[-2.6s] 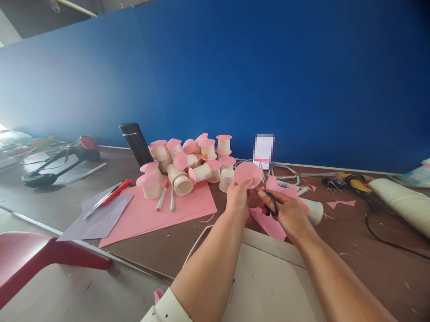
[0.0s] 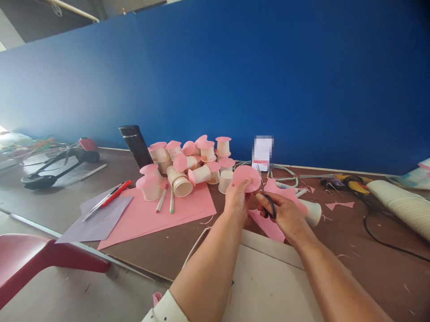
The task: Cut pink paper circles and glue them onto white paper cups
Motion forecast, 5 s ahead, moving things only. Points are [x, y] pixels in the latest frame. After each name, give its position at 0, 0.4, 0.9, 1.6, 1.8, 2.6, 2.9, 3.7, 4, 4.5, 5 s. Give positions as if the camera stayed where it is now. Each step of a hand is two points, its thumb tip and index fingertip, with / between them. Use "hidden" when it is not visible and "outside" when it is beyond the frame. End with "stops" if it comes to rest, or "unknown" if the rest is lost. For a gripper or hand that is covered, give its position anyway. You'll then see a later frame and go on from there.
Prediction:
right hand: [257, 194]/[255, 204] [256, 195]/[252, 197] [255, 196]/[251, 197] [256, 194]/[253, 201] [256, 194]/[252, 200] stops

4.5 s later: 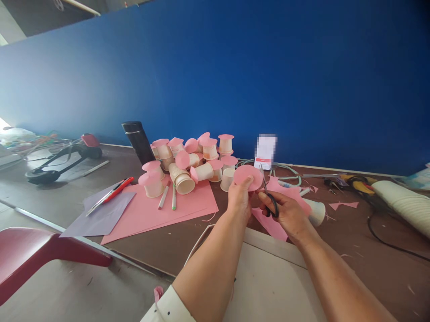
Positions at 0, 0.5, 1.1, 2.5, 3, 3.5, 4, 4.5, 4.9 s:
left hand: [252, 175]/[247, 173] [251, 175]/[245, 173] [249, 175]/[244, 173] [249, 174]/[245, 176] [254, 175]/[250, 179] [255, 176]/[252, 179] stops

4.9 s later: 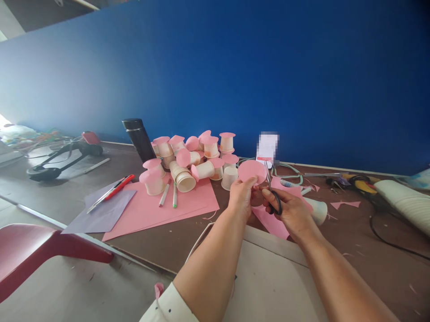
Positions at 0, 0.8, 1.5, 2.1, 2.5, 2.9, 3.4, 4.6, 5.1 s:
left hand: [258, 175]/[254, 180] [255, 175]/[252, 178] [254, 174]/[251, 177] [253, 173]/[250, 177] [251, 173]/[249, 175] [250, 171]/[245, 171] [252, 172]/[249, 170] [258, 173]/[254, 175] [260, 173]/[253, 175]

